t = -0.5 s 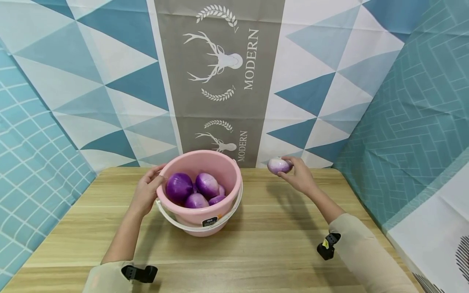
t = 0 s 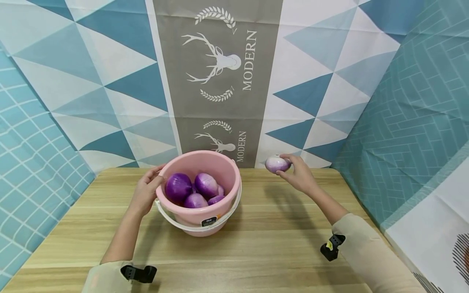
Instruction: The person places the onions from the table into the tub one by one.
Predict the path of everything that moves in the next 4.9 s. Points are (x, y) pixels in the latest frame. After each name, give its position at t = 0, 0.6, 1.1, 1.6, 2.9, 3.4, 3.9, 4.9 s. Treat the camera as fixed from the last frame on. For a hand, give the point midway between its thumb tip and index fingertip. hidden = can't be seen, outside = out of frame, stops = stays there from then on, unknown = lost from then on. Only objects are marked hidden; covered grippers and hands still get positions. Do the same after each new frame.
pale purple and white onion: (277, 164) (275, 163) (273, 161) (267, 160) (245, 157) (234, 158) (224, 160) (218, 177)
right hand: (276, 165) (274, 164) (271, 163) (266, 161) (243, 158) (233, 159) (223, 161) (212, 166)

